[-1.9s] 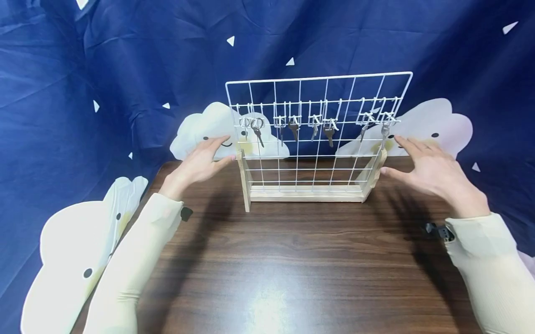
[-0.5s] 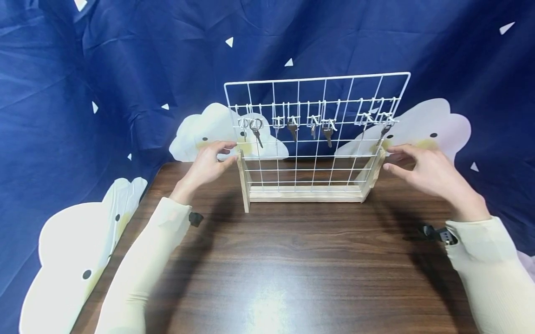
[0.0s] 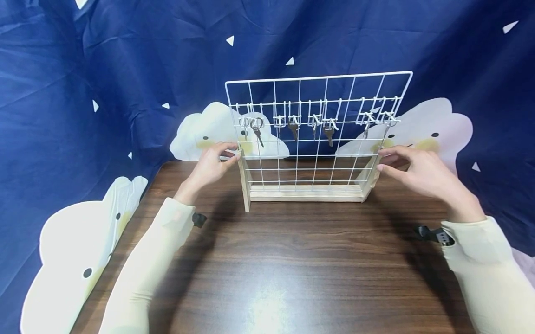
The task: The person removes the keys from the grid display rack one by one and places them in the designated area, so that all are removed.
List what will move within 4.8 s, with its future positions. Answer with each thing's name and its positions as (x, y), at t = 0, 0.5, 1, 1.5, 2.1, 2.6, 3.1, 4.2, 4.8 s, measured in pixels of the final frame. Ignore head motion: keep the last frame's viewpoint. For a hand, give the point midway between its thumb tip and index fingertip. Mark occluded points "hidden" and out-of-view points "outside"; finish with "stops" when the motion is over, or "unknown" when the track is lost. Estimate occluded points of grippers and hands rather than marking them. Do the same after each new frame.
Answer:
right hand: (384, 160) (371, 163) (363, 164) (351, 164) (341, 161) (334, 159) (325, 160) (300, 156) (289, 153)

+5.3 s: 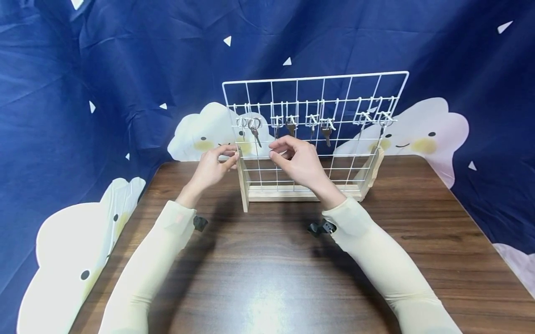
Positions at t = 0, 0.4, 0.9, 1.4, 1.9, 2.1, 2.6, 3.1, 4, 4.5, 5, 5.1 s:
right hand: (276, 151) (269, 148) (262, 145) (256, 141) (252, 139) (251, 139) stops

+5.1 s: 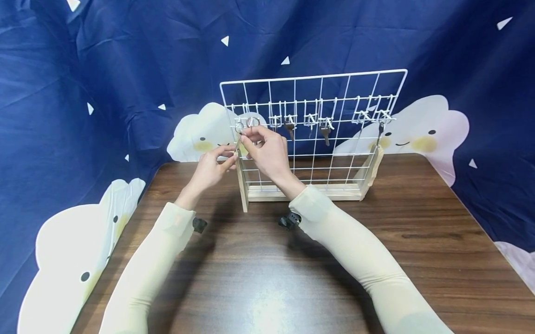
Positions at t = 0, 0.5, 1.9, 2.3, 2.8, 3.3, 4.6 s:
small silver key on a ring: (239, 135) (240, 142) (238, 170) (241, 181) (244, 193) (246, 202) (248, 224)
right hand: (247, 135) (249, 138) (247, 164) (249, 175) (253, 187) (253, 196) (256, 217)

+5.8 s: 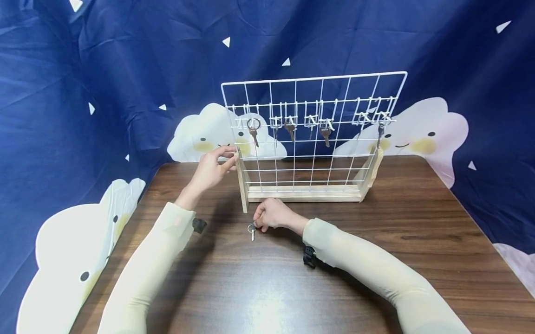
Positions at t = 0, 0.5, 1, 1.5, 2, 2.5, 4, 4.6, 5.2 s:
right hand: (262, 224) (263, 222) (261, 217) (260, 207) (259, 198) (260, 181) (263, 148) (263, 140) (261, 137)

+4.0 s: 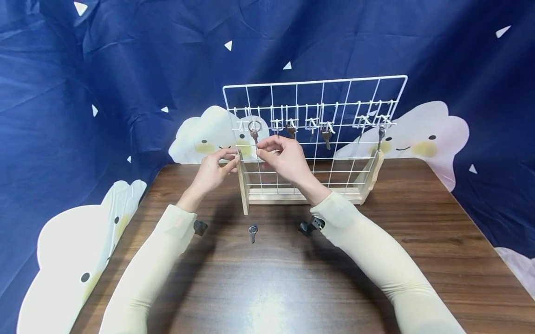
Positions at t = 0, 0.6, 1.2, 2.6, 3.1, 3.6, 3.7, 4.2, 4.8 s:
key on a large ring: (255, 135) (255, 135) (255, 135) (252, 138) (250, 140) (250, 142) (250, 142) (249, 152) (248, 168)
right hand: (264, 150) (264, 142) (262, 139) (260, 137) (260, 139) (260, 141) (260, 141) (258, 146) (257, 161)

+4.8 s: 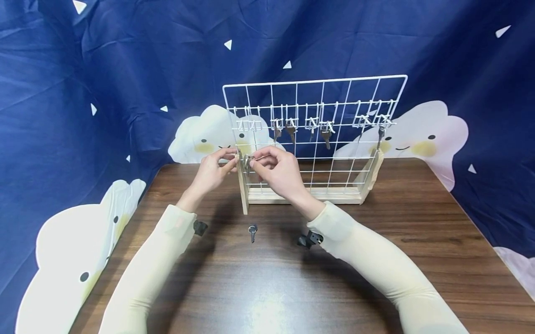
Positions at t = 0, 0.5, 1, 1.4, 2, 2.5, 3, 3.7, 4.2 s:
key on a large ring: (247, 167) (250, 178) (253, 189) (256, 200) (259, 213) (258, 221) (260, 228) (261, 230) (262, 232)
right hand: (257, 161) (259, 173) (262, 186) (265, 196) (268, 208) (268, 217) (267, 223) (269, 226) (273, 229)

